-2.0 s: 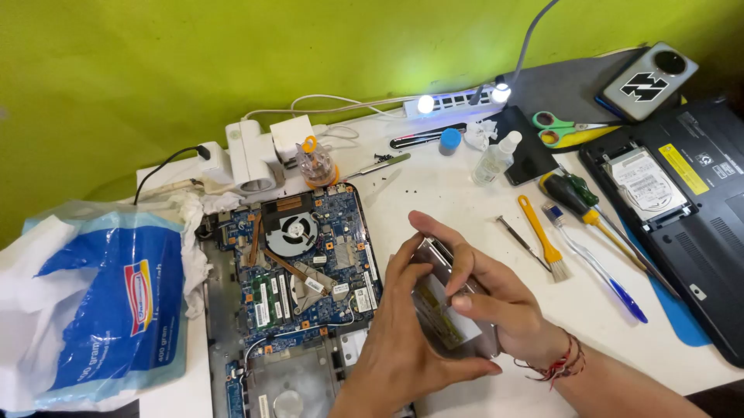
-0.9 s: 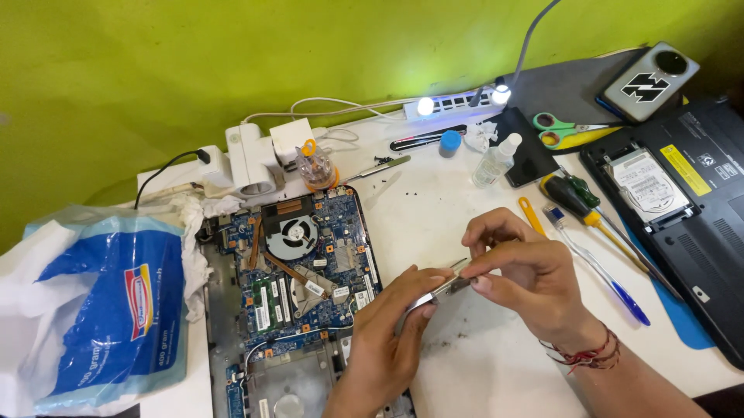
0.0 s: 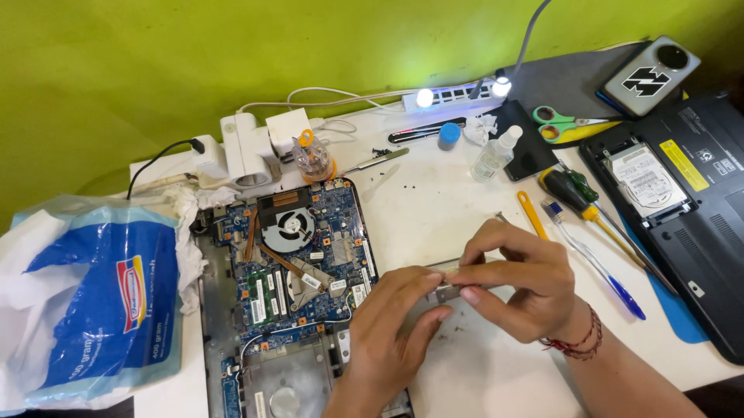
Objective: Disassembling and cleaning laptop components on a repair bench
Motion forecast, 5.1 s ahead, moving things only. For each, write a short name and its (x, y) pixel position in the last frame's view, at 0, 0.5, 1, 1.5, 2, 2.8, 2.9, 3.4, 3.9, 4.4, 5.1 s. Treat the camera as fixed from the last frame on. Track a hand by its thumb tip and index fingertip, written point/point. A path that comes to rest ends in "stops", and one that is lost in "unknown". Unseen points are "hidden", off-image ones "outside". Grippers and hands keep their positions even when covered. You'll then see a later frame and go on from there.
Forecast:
silver laptop optical drive: (446, 286) (447, 289) (449, 288) (450, 288) (454, 281) (453, 284) (452, 284) (450, 282) (449, 284) (447, 279) (470, 241)
left hand: (445, 308)/(437, 277) (443, 307)/(434, 289) (441, 304)/(438, 288) (437, 303)/(436, 292) (422, 298)/(422, 287) (433, 301)/(436, 290) (434, 302)/(434, 289) (437, 305)/(431, 289) (432, 298)/(426, 286) (431, 296)/(426, 273) (420, 288)/(402, 244)
right hand: (467, 287)/(454, 278) (457, 300)/(462, 286) (460, 300)/(465, 286) (458, 299)/(465, 287) (454, 291)/(468, 271) (453, 300)/(461, 281) (451, 301)/(459, 281) (456, 295)/(463, 283) (451, 297)/(452, 278) (453, 289)/(455, 273) (505, 194)/(510, 191)

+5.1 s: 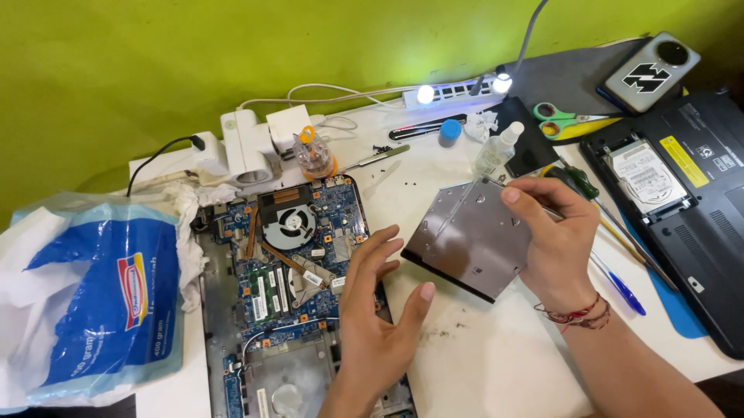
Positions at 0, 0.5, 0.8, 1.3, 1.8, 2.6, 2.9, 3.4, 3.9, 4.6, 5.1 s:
silver laptop optical drive: (472, 238) (458, 278) (449, 299) (449, 305) (451, 306) (449, 305) (449, 304) (449, 304) (449, 304) (451, 304) (440, 295)
left hand: (423, 284)/(405, 240) (429, 276)/(410, 244) (417, 273)/(399, 229) (418, 276)/(419, 253) (417, 277)/(416, 253) (418, 279)/(399, 243) (416, 279)/(402, 244) (417, 280)/(403, 245) (417, 278)/(413, 254) (414, 274)/(406, 249) (405, 272)/(397, 250)
right hand: (507, 191)/(512, 188) (460, 218)/(465, 222) (438, 244)/(444, 245) (454, 248)/(440, 251) (463, 237)/(437, 253) (463, 244)/(438, 250) (457, 249)/(435, 248) (456, 253)/(432, 251) (476, 231)/(437, 244) (475, 223)/(435, 236) (435, 264)/(432, 229)

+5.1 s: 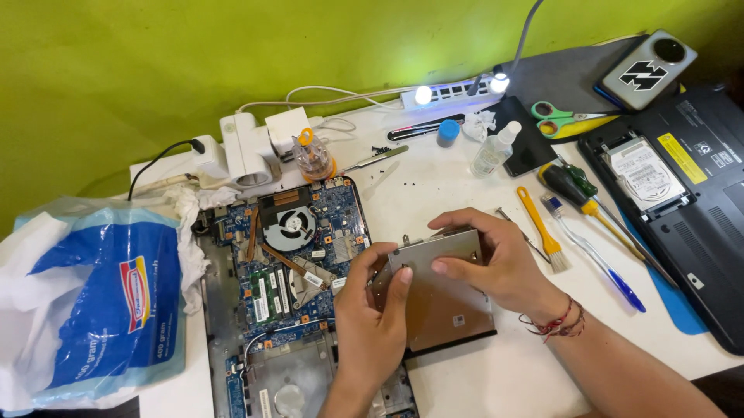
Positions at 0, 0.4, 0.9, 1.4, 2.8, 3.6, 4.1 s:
silver laptop optical drive: (439, 293) (445, 276) (453, 256) (461, 276) (452, 262) (443, 240) (457, 259)
left hand: (404, 270)/(396, 249) (418, 285)/(412, 265) (433, 293)/(424, 262) (435, 296)/(440, 290) (428, 294)/(401, 245) (403, 268)/(385, 239) (437, 287)/(433, 276)
right hand: (434, 263)/(431, 228) (452, 268)/(464, 236) (462, 263)/(479, 237) (458, 296)/(460, 272) (462, 252)/(476, 245) (485, 189)/(482, 186) (491, 216)/(493, 207)

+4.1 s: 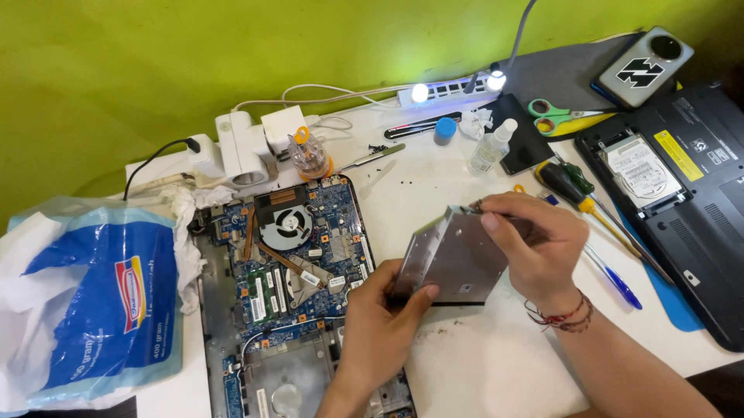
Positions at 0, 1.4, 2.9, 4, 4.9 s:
silver laptop optical drive: (453, 258) (442, 275) (445, 276) (460, 267) (452, 266)
small metal precision screwdriver: (490, 208) (490, 208) (490, 208) (499, 214) (443, 180)
right hand: (487, 215)/(488, 206) (459, 288)/(456, 278) (456, 290)/(458, 272) (501, 220)/(508, 221) (460, 181)/(467, 173)

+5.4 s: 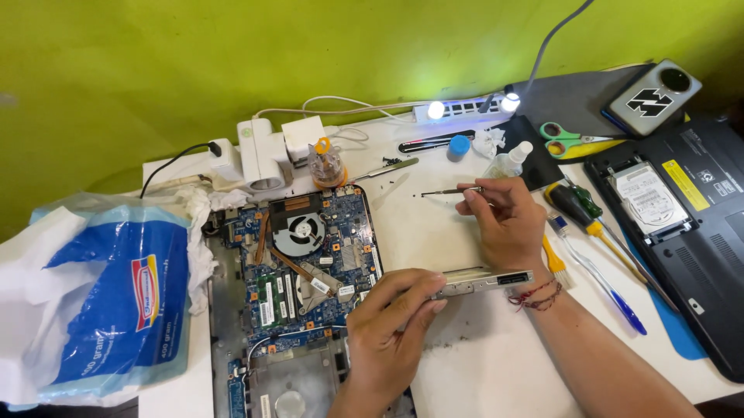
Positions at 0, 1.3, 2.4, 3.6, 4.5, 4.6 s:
small metal precision screwdriver: (457, 190) (483, 251) (486, 252) (501, 255) (526, 264) (526, 271)
right hand: (471, 193)/(480, 188) (510, 234)/(513, 221) (517, 235)/(519, 222) (550, 242)/(553, 225) (567, 266)/(586, 244) (572, 275)/(593, 254)

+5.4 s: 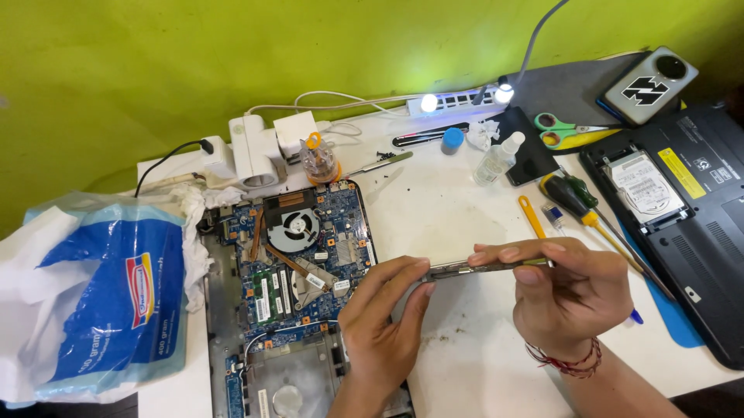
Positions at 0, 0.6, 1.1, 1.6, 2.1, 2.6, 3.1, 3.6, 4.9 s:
silver laptop optical drive: (457, 269) (456, 271) (441, 266) (429, 269) (425, 266) (430, 262) (428, 261) (427, 265) (457, 259)
small metal precision screwdriver: (498, 266) (482, 269) (442, 246) (444, 248) (441, 246) (436, 243) (446, 241) (435, 242) (445, 157)
left hand: (428, 283)/(422, 263) (427, 283)/(424, 265) (428, 280)/(425, 264) (427, 275)/(425, 259) (425, 272)/(422, 253) (421, 269)/(418, 250) (420, 270)/(417, 250) (420, 272)/(420, 253) (426, 278)/(421, 257)
right hand: (529, 267)/(552, 249) (505, 274)/(525, 252) (441, 244)/(457, 225) (444, 253)/(458, 231) (446, 251)/(454, 234) (446, 245)/(445, 225) (442, 245)/(463, 219) (435, 248)/(445, 220) (457, 147)/(472, 138)

